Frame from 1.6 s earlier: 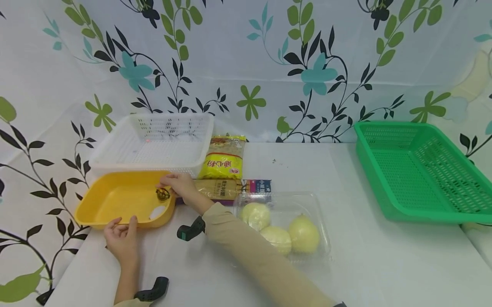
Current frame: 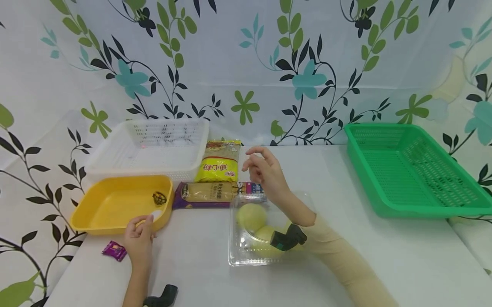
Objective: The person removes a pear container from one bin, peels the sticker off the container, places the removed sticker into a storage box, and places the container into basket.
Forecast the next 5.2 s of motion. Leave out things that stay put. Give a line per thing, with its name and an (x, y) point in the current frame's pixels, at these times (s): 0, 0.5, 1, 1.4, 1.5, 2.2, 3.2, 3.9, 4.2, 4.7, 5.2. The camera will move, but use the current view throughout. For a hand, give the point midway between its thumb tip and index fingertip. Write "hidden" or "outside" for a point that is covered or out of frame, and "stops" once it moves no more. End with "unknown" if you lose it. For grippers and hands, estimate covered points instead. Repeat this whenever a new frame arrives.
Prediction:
clear plastic container of pears: (274, 228) (274, 228) (274, 228) (274, 228) (274, 228) (276, 229) (277, 228) (274, 223) (274, 217) (280, 204) (292, 195)
left hand: (149, 216) (192, 205) (220, 211) (228, 218) (228, 218) (227, 221) (228, 224) (225, 218) (224, 211) (228, 195) (239, 183)
right hand: (246, 155) (291, 177) (318, 204) (318, 216) (318, 218) (314, 236) (315, 233) (316, 228) (316, 224) (321, 205) (339, 204)

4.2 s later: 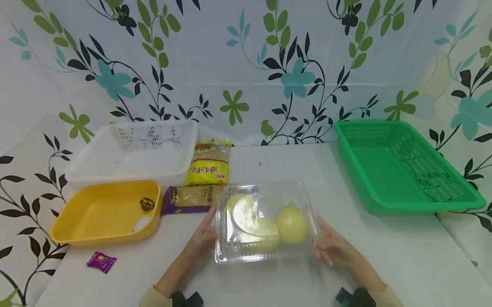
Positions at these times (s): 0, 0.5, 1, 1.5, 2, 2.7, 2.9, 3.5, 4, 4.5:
clear plastic container of pears: (265, 221) (270, 207) (281, 199) (295, 188) (308, 195) (327, 199) (334, 194) (353, 187) (368, 175) (380, 172)
left hand: (215, 215) (218, 199) (228, 187) (241, 178) (256, 188) (269, 184) (273, 183) (291, 173) (299, 161) (310, 159)
right hand: (308, 225) (312, 206) (330, 205) (347, 200) (350, 208) (368, 213) (375, 212) (398, 205) (412, 194) (425, 190)

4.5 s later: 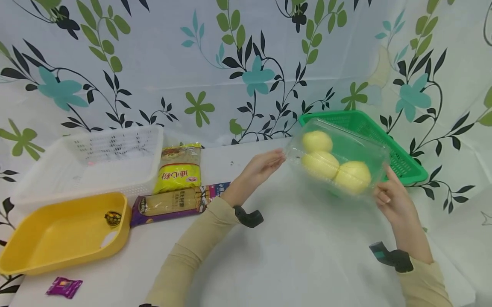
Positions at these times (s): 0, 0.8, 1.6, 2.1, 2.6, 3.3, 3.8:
clear plastic container of pears: (337, 159) (356, 151) (366, 145) (363, 151) (364, 154) (358, 158) (354, 157)
left hand: (275, 154) (294, 138) (333, 151) (324, 149) (329, 142) (338, 153) (353, 169)
right hand: (376, 172) (396, 166) (402, 162) (393, 163) (388, 163) (383, 168) (378, 163)

